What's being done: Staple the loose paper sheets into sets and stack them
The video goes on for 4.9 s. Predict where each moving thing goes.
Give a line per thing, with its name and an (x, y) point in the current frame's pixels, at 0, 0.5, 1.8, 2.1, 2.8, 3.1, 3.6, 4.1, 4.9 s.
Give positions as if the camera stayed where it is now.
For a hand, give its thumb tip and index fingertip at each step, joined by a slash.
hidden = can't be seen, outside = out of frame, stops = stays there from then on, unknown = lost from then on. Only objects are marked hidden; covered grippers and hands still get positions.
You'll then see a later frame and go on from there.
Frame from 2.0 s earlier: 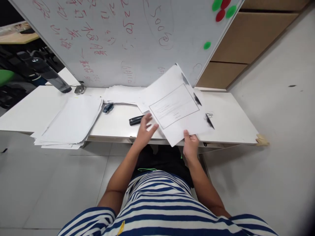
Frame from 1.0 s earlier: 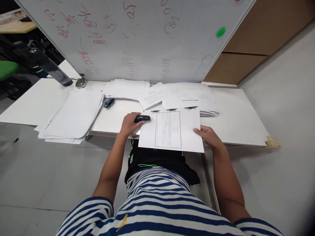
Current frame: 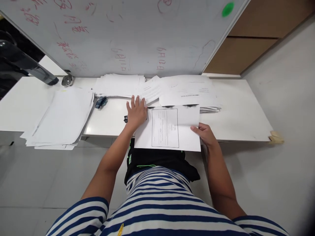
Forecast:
black stapler: (134, 119) (136, 120) (135, 118) (135, 118) (135, 118) (135, 118) (136, 119) (137, 120) (118, 128)
paper set with printed border: (167, 128) (185, 129) (53, 116) (65, 116) (60, 118) stops
white paper set with title line: (186, 91) (186, 91) (186, 91) (186, 91) (186, 91) (191, 92) (191, 93) (191, 93) (224, 69)
left hand: (146, 107)/(146, 98) (145, 104)/(142, 97) (33, 129)/(35, 130) (47, 118)/(40, 124) (150, 119)/(147, 111) (149, 119)/(147, 111) unknown
right hand: (191, 127)/(190, 128) (212, 131)/(211, 131) (159, 128)/(159, 119) (158, 126)/(158, 117) (175, 106)/(178, 98) (182, 106)/(178, 101) (180, 107)/(178, 101) (180, 104)/(178, 102) (250, 81)/(240, 82)

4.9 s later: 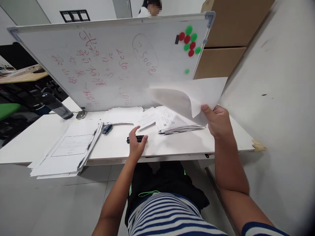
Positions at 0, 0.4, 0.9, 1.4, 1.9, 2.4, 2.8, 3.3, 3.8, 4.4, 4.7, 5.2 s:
black stapler: (137, 139) (137, 139) (137, 139) (137, 139) (137, 139) (137, 139) (137, 139) (138, 139) (137, 139) (143, 137) (136, 140) (139, 139)
white paper set with title line: (190, 100) (164, 123) (160, 123) (165, 127) (165, 125) (154, 121) (167, 131) (178, 154) (164, 154) (163, 152) (164, 152) (166, 152)
left hand: (146, 135)/(139, 126) (149, 127)/(147, 126) (146, 130)/(143, 131) (150, 135)/(150, 135) (152, 138)/(153, 140) (147, 138)/(147, 137) (156, 143)/(153, 138) (139, 140)/(136, 135) (139, 141)/(136, 134) (143, 124)/(144, 122) (149, 125)/(142, 118) (130, 121)/(131, 119)
right hand: (203, 104)/(201, 106) (191, 117)/(182, 111) (177, 128)/(179, 124) (174, 133)/(173, 132) (170, 135)/(169, 135) (170, 142)/(170, 142) (178, 147)/(178, 146) (196, 155)/(197, 155) (183, 152)/(181, 150) (182, 139)/(182, 140) (181, 140)/(183, 143) (184, 142)/(184, 143)

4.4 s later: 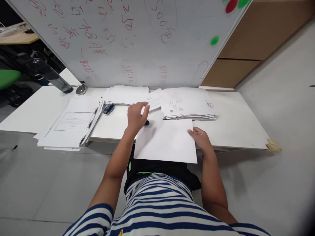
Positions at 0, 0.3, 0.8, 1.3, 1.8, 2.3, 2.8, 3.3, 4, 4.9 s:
black stapler: (146, 123) (137, 124) (141, 123) (140, 123) (137, 124) (137, 124) (137, 124) (137, 124) (140, 122) (140, 122)
white paper set with title line: (165, 140) (166, 140) (168, 140) (212, 109) (172, 108) (116, 95) (71, 124) (78, 122) (73, 123) (73, 123)
left hand: (147, 108)/(148, 106) (153, 110)/(146, 100) (132, 104)/(133, 101) (138, 125)/(135, 118) (155, 143)/(157, 133) (103, 138)/(101, 139) (45, 140)/(42, 145) (50, 134)/(41, 137) (131, 120)/(133, 118) (133, 120)/(133, 119)
right hand: (188, 129)/(187, 129) (187, 130)/(187, 133) (190, 132)/(189, 133) (239, 128)/(241, 124) (185, 142)/(181, 138) (139, 139)/(136, 143) (157, 134)/(155, 131) (170, 123)/(169, 122) (175, 114)/(179, 103) (183, 113)/(180, 105)

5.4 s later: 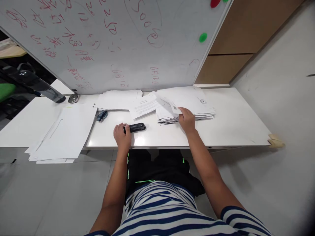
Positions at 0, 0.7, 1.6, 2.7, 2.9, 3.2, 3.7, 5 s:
black stapler: (135, 128) (133, 129) hidden hidden (121, 134) (121, 134) hidden (135, 130)
white paper set with QR code: (183, 102) (170, 108) (153, 125) (147, 124) (161, 122) (161, 122) (146, 134) (165, 146)
left hand: (127, 126)/(127, 125) (125, 129)/(125, 125) (131, 135)/(129, 131) (140, 138)/(138, 131) (140, 135)/(140, 131) (143, 137)/(141, 132) (149, 137)/(147, 132) (138, 132)/(136, 126)
right hand: (183, 114)/(177, 108) (183, 121)/(189, 118) (178, 129)/(179, 125) (172, 129)/(173, 129) (169, 129)/(172, 126) (165, 133)/(168, 128) (168, 146)/(172, 134) (186, 147)/(184, 146)

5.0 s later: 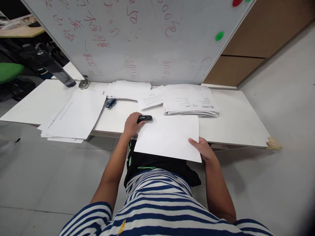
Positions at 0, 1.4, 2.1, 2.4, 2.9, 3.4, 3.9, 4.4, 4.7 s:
white paper set with QR code: (169, 137) (170, 136) (167, 133) (172, 134) (192, 125) (167, 105) (129, 105) (73, 106) (80, 114)
left hand: (145, 121)/(143, 115) (160, 107)/(155, 103) (144, 110)/(144, 109) (145, 120)/(142, 115) (145, 120)/(141, 115) (141, 139)/(137, 120) (127, 132)/(128, 128) (70, 125)/(63, 124) (70, 129)/(54, 124)
right hand: (189, 139)/(187, 138) (191, 124)/(190, 119) (188, 124)/(186, 123) (194, 126)/(192, 124) (214, 133)/(214, 135) (178, 128)/(179, 125) (142, 137)/(138, 146) (172, 125)/(176, 116) (173, 124)/(176, 117)

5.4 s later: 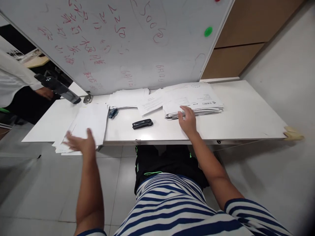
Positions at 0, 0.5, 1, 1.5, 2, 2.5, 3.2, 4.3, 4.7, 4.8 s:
white paper set with letterhead: (190, 98) (190, 98) (191, 97) (194, 95) (190, 96) (188, 112) (170, 101) (171, 103) (179, 97) (178, 98)
left hand: (95, 130)/(76, 130) (150, 120)/(146, 116) (153, 121)/(151, 117) (170, 112)/(171, 110) (170, 111)/(169, 113) (179, 122)/(169, 107) (150, 117)/(147, 119) (158, 123)/(158, 124) (171, 124)/(170, 122) (172, 126)/(171, 124)
right hand: (178, 112)/(178, 106) (172, 107)/(175, 101) (184, 102)/(182, 100) (186, 100)/(184, 99) (180, 106)/(182, 98) (202, 119)/(197, 113) (189, 113)/(190, 103) (178, 127)/(178, 126) (187, 134)/(186, 128) (185, 137)/(185, 131)

